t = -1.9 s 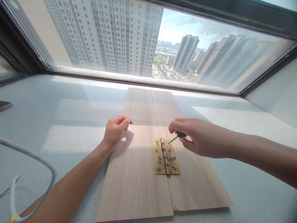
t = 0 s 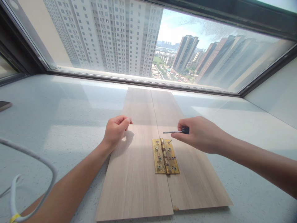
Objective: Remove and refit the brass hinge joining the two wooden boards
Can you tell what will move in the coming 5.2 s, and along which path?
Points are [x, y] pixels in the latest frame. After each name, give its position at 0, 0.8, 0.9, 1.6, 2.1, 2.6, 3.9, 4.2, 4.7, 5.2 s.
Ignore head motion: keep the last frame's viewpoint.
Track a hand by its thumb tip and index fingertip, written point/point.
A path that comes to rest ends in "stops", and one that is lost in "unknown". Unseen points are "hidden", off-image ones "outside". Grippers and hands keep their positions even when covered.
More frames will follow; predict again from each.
black-handled screwdriver: [179, 131] [175, 135] [180, 132] [183, 125] [181, 143] hidden [178, 148] [173, 147] [177, 144] [170, 145]
metal screw: [170, 142] [170, 138] [174, 137] [165, 131] stops
right hand: [174, 132]/[185, 136] [177, 139]/[176, 141] [179, 137]/[177, 139] [185, 129]/[181, 128] [185, 139]/[190, 149] [178, 151]/[186, 157] [178, 130]/[179, 146] [169, 132]/[180, 150] [181, 130]/[179, 142] [175, 137]/[173, 136]

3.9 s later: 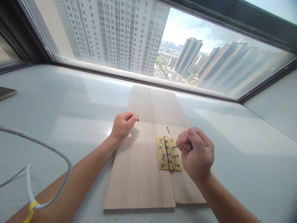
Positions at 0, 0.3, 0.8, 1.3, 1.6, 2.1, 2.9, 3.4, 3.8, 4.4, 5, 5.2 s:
black-handled screwdriver: [187, 146] [182, 145] [185, 142] [178, 143] [186, 149] [181, 140] [184, 143] [185, 144] [182, 145] [187, 142] [187, 145] [182, 144]
right hand: [187, 130]/[187, 144] [179, 131]/[188, 148] [189, 130]/[187, 140] [183, 136]/[182, 135] [192, 142]/[191, 148] [190, 132]/[184, 134] [183, 139]/[185, 152] [200, 136]/[187, 141] [180, 135]/[181, 143] [185, 130]/[183, 143] [187, 130]/[188, 142] [179, 134]/[184, 144]

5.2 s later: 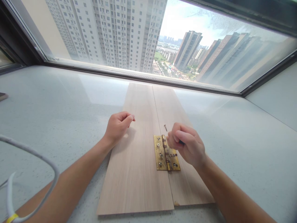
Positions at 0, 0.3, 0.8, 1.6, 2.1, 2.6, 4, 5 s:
black-handled screwdriver: [179, 142] [177, 142] [180, 142] [181, 143] [177, 140] [183, 138] [178, 123] [194, 147]
metal screw: [171, 147] [168, 147] [169, 146] [171, 147] [170, 147] [170, 147] [171, 129] [170, 129]
right hand: [175, 133]/[180, 143] [182, 135]/[172, 142] [186, 138]/[182, 141] [190, 141]/[182, 140] [178, 129]/[173, 141] [192, 123]/[182, 140] [176, 127]/[171, 128] [196, 127]/[199, 143]

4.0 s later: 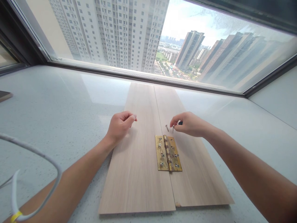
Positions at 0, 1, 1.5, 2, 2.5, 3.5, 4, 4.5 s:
black-handled screwdriver: [180, 123] [197, 149] [196, 150] [190, 154] [192, 151] [193, 155] [186, 148] [193, 155]
right hand: [178, 127]/[173, 129] [199, 127]/[202, 144] [196, 137]/[196, 148] [204, 146]/[189, 151] [199, 143]/[197, 152] [204, 146]/[191, 152] [183, 148]/[182, 149] [197, 143]/[195, 160]

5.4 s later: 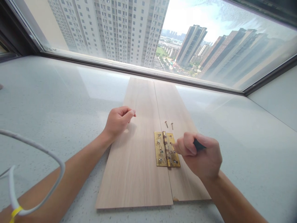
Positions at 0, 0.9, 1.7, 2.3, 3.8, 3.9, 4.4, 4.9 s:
black-handled screwdriver: [192, 147] [186, 147] [186, 148] [197, 155] hidden [197, 152] [192, 150] [196, 151]
right hand: [193, 137]/[197, 155] [194, 137]/[187, 144] [192, 139]/[187, 153] [195, 143]/[201, 161] [193, 143]/[201, 157] [196, 141]/[200, 154] [193, 137]/[195, 156] [202, 141]/[194, 153]

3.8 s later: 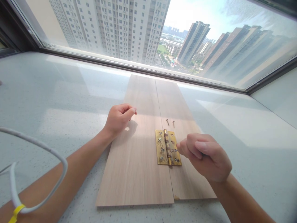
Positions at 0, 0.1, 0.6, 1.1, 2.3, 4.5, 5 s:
black-handled screwdriver: hidden [200, 152] [196, 149] [199, 151] [195, 149] [194, 146] [193, 150]
right hand: [196, 142]/[204, 157] [200, 140]/[203, 154] [196, 135]/[199, 155] [206, 140]/[198, 152] [206, 147]/[194, 144] [190, 149]/[206, 154] [192, 150]/[207, 158]

